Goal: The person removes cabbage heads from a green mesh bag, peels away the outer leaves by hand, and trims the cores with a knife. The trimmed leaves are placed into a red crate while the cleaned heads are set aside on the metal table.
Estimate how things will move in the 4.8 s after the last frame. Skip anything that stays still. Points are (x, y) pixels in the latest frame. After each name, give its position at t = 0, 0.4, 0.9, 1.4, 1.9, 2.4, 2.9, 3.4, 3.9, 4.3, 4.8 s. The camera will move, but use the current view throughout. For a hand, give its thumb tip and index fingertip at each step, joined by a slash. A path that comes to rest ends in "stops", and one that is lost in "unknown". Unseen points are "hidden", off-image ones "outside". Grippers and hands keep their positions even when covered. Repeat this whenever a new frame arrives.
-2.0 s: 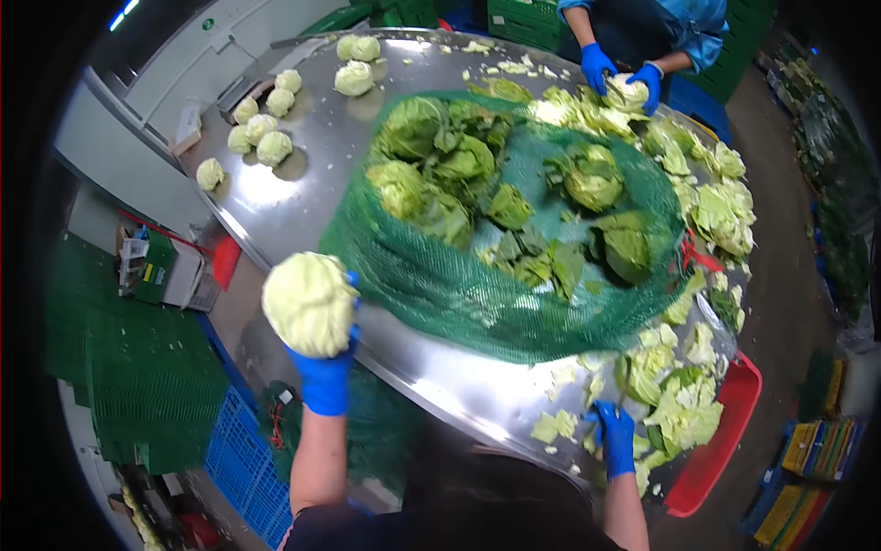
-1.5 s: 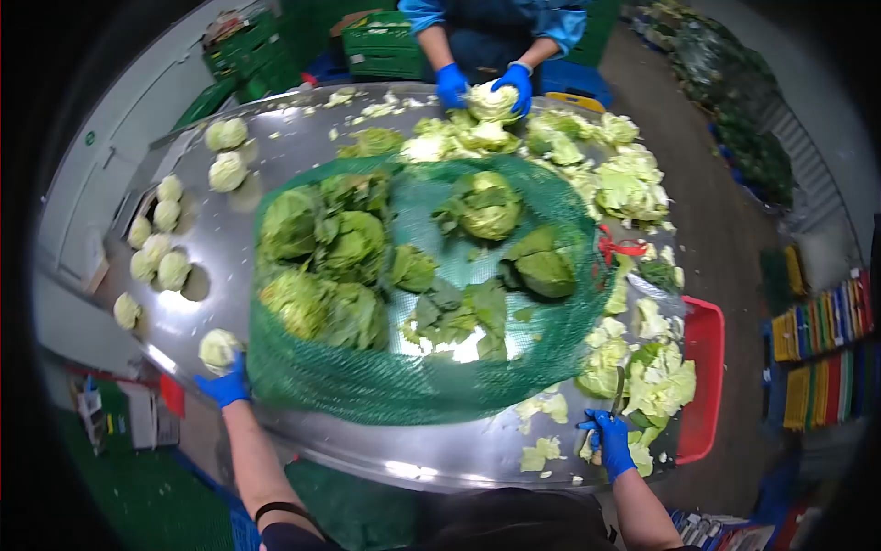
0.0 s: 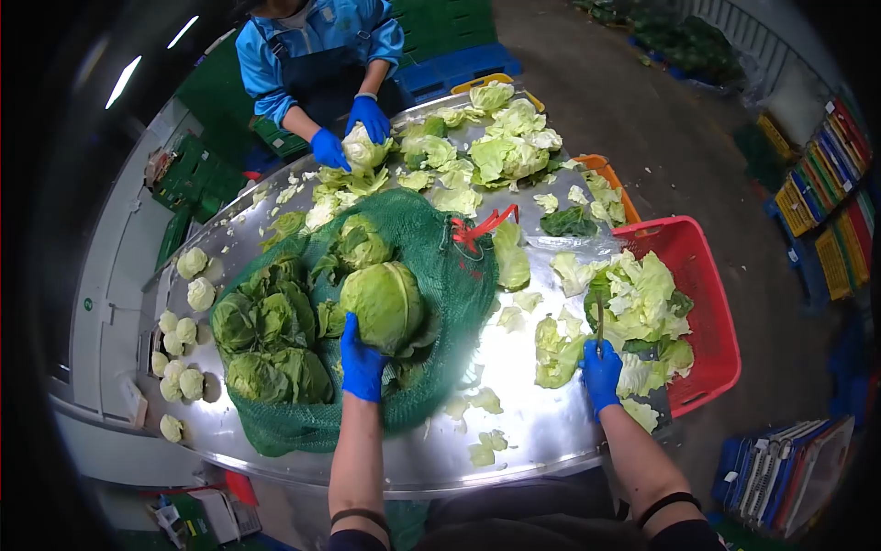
curved knife: (600, 328) (596, 335) (592, 411) (584, 408) (596, 395) (608, 380) (621, 362) (596, 371) (568, 379) (616, 318) (616, 341)
large green cabbage: (381, 306) (506, 398) (545, 396) (550, 395) (555, 397) (568, 389) (564, 400) (562, 403) (561, 398) (549, 400) (576, 356)
pile of loose cabbage leaves: (639, 300) (639, 300) (639, 300) (639, 300) (639, 300) (639, 300) (639, 300) (639, 300) (639, 300) (651, 304) (672, 318)
left hand: (351, 315)/(369, 300) (508, 447)/(462, 370) (552, 428)/(518, 373) (556, 426)/(523, 368) (563, 435)/(535, 372) (573, 414)/(536, 365) (557, 421)/(531, 362) (552, 418)/(545, 359) (576, 422)/(532, 373) (548, 430)/(527, 367) (595, 395)/(542, 338)
right hand: (589, 343)/(587, 347) (593, 352)/(600, 344) (593, 422)/(595, 417) (583, 418)/(587, 410) (588, 412)/(593, 376) (621, 377)/(622, 337) (602, 399)/(623, 356) (598, 371)/(612, 327) (579, 405)/(584, 366) (616, 340)/(623, 331) (607, 350)/(613, 349)

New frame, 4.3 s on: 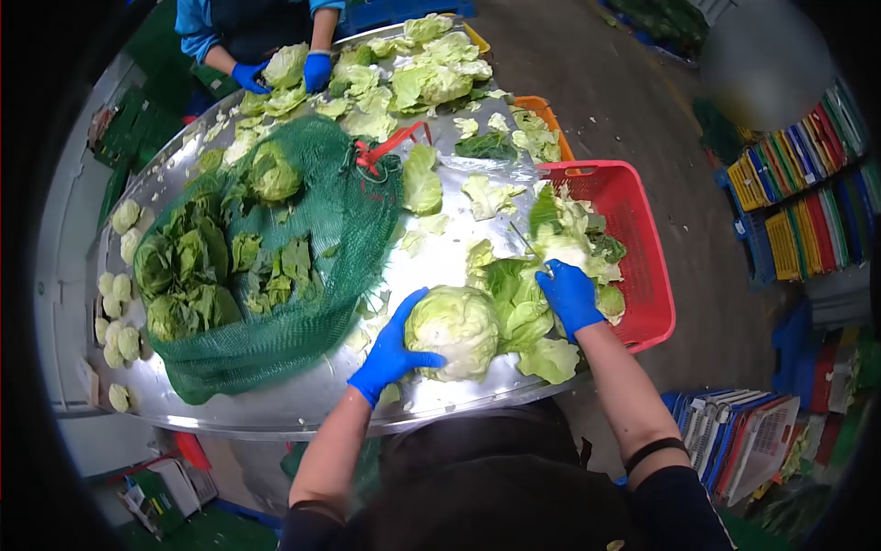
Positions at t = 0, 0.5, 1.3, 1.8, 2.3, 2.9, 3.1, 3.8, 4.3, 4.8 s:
curved knife: (531, 249) (528, 272) (534, 258) (537, 249) (475, 259) (503, 267) (512, 270) (470, 250) (530, 223) (510, 245)
large green cabbage: (452, 332) (482, 285) (477, 276) (464, 302) (478, 272) (474, 311) (476, 293) (483, 287) (469, 305) (462, 309)
pile of loose cabbage leaves: (575, 241) (591, 256) stops
left hand: (446, 364)/(425, 294) (499, 327)/(437, 261) (498, 311)/(437, 251) (459, 345)/(448, 259) (506, 311)/(437, 247) (452, 351)/(459, 270) (479, 331)/(432, 274) (498, 302)/(440, 248) (482, 346)/(425, 287) (467, 348)/(416, 284)
right hand: (530, 273)/(540, 264) (516, 280)/(524, 281) (485, 273)/(502, 244) (533, 278)/(554, 255) (486, 285)/(500, 253) (482, 285)/(495, 235) (493, 279)/(506, 259) (488, 250)/(504, 240) (534, 243)/(541, 237) (516, 273)/(527, 268)

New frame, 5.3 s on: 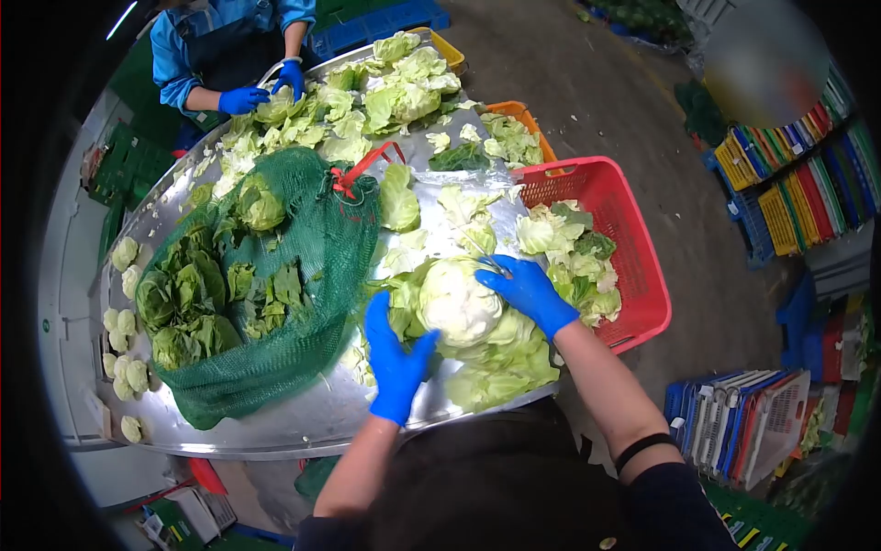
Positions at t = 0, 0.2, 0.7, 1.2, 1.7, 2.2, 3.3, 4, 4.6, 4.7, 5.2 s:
curved knife: (487, 264) (508, 282) (497, 256) (509, 239) (473, 263) (501, 244) (458, 257) (473, 246) (461, 232) (463, 237) (438, 265)
large green cabbage: (460, 302) (466, 286) (477, 281) (473, 308) (466, 276) (475, 291) (464, 272) (470, 295) (466, 283) (465, 286) (456, 299)
left hand: (432, 336)/(383, 296) (488, 321)/(428, 267) (496, 315)/(448, 257) (469, 350)/(442, 276) (492, 305)/(421, 250) (483, 329)/(432, 268) (481, 299)/(431, 245) (462, 325)/(443, 252) (479, 315)/(433, 259) (477, 316)/(430, 262) (473, 329)/(424, 277)
right hand: (475, 284)/(478, 267) (492, 286)/(508, 280) (503, 263)/(517, 260) (510, 267)/(534, 230) (492, 286)/(512, 243) (503, 262)/(522, 262) (482, 280)/(495, 238) (474, 272)/(485, 218) (468, 265)/(469, 240) (471, 256)/(477, 242) (450, 302)/(457, 262)

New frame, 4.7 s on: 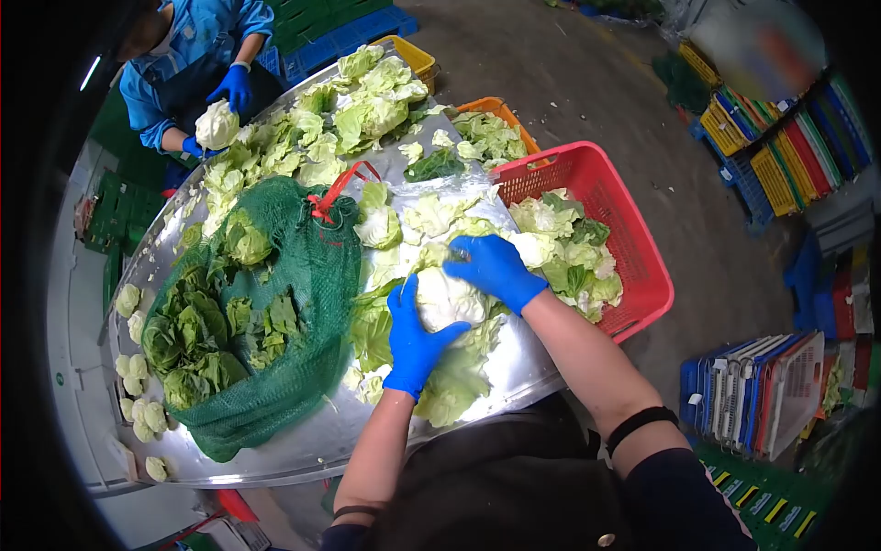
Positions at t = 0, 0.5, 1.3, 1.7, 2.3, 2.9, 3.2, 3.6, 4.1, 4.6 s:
curved knife: (440, 248) (418, 281) (431, 272) (437, 268) (464, 265) (452, 302) (435, 282) (505, 266) (429, 320) (513, 242)
large green cabbage: (449, 298) (440, 312) (443, 313) (449, 307) (432, 352) (426, 323) (428, 322) (404, 344) (438, 345) (435, 349)
pile of loose cabbage leaves: (571, 248) (571, 248) (571, 248) (571, 248) (571, 248) (571, 248) (571, 248) (535, 258) (526, 273) (526, 273)
left hand: (464, 326)/(410, 279) (462, 339)/(406, 294) (462, 340)/(412, 293) (473, 338)/(427, 287) (450, 380)/(399, 342) (445, 348)/(401, 308) (447, 347)/(403, 300) (369, 341)/(390, 326) (404, 330)/(435, 324) (398, 343)/(431, 331)
right hand: (451, 267)/(457, 251) (435, 316)/(438, 274) (465, 304)/(474, 258) (467, 290)/(466, 267) (475, 304)/(487, 254) (447, 332)/(455, 292) (455, 315)/(456, 283) (509, 283)/(514, 260) (447, 350)/(443, 301) (515, 281)/(526, 260)

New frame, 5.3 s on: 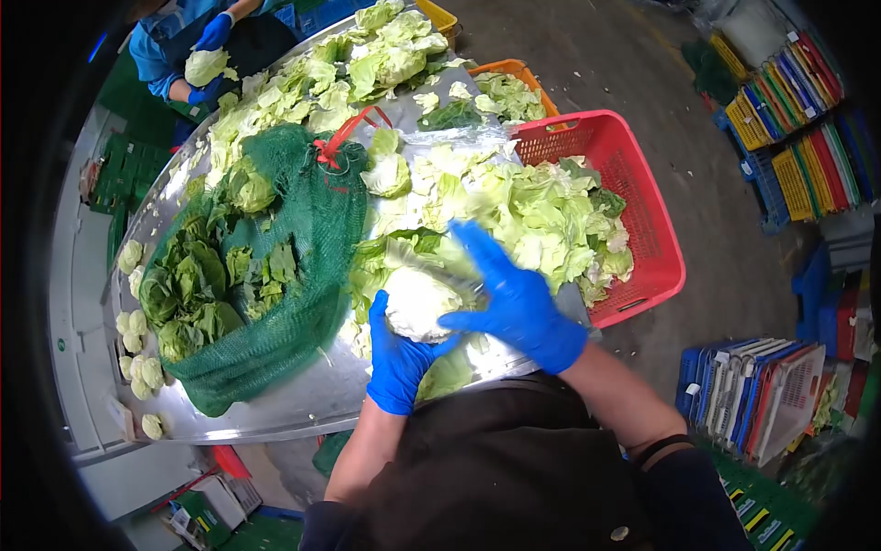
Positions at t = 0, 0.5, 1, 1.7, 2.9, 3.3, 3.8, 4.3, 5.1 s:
curved knife: (435, 271) (419, 286) (506, 193) (469, 217) (429, 304) (410, 247) (263, 301) (233, 329) (397, 312)
large green cabbage: (424, 302) (416, 304) (422, 315) (410, 295) (391, 313) (361, 325) (315, 363) (255, 412) (170, 387)
pile of loose cabbage leaves: (551, 222) (551, 222) (551, 222) (551, 222) (551, 222) (551, 222) (551, 222) (551, 222) (453, 236)
left hand: (381, 294)/(425, 281) (379, 303)/(417, 281) (370, 306)/(416, 285) (370, 340)/(386, 291) (350, 370)/(363, 315) (296, 378)/(326, 323) (259, 419)/(274, 370) (217, 451)/(217, 412) (164, 403)/(160, 400)
right hand: (451, 310)/(462, 230) (450, 315)/(441, 254) (511, 229)/(525, 204) (461, 303)/(443, 246) (405, 337)/(388, 301) (408, 332)/(402, 319) (270, 364)/(271, 350) (249, 366)/(255, 365) (395, 337)/(394, 336)

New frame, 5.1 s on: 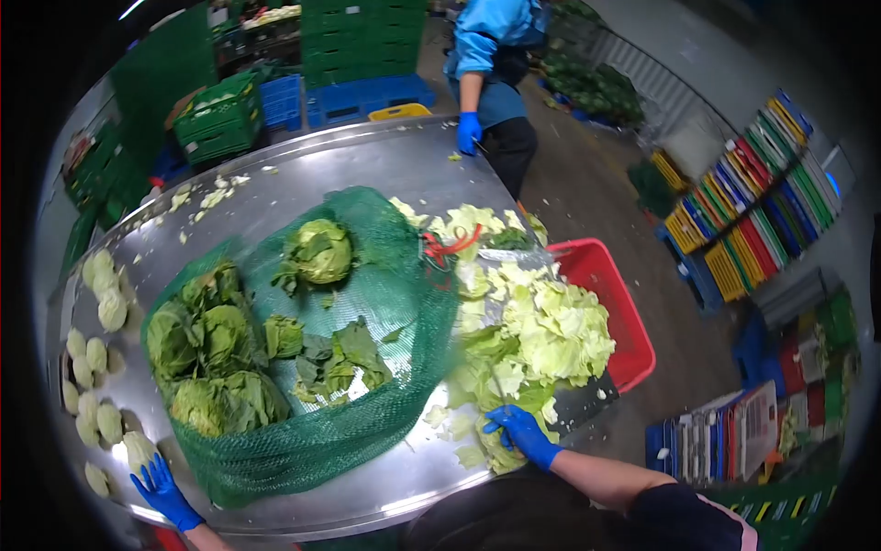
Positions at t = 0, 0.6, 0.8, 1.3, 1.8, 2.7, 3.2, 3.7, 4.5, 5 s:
curved knife: (497, 393) (556, 325) (575, 293) (513, 339) (510, 347) (566, 362) (565, 381) (568, 374) (573, 361) (564, 343)
large green cabbage: (139, 452) (122, 438) stops
small leafy green cabbage: (321, 252) (321, 252) (321, 252) (321, 252) (304, 242) (528, 379) (530, 381) (537, 378) (537, 387) (531, 403)
pile of loose cabbage leaves: (544, 331) (581, 314) (592, 318) stops
left hand: (145, 475)/(135, 468) (191, 441)/(168, 412) (295, 438)/(269, 402) (350, 288)/(313, 277) (323, 240)/(279, 247) (539, 409)/(487, 353) (544, 409)/(504, 359) (544, 412)/(521, 356) (549, 398)/(510, 369) (542, 418)/(509, 378)
right hand: (498, 413)/(490, 414) (561, 332)/(559, 340) (566, 318)/(562, 322) (509, 360)/(503, 370) (512, 360)/(505, 366) (558, 366)/(557, 366) (572, 389)/(573, 388) (547, 391)/(545, 381) (574, 368)/(575, 344) (561, 355)/(561, 347)

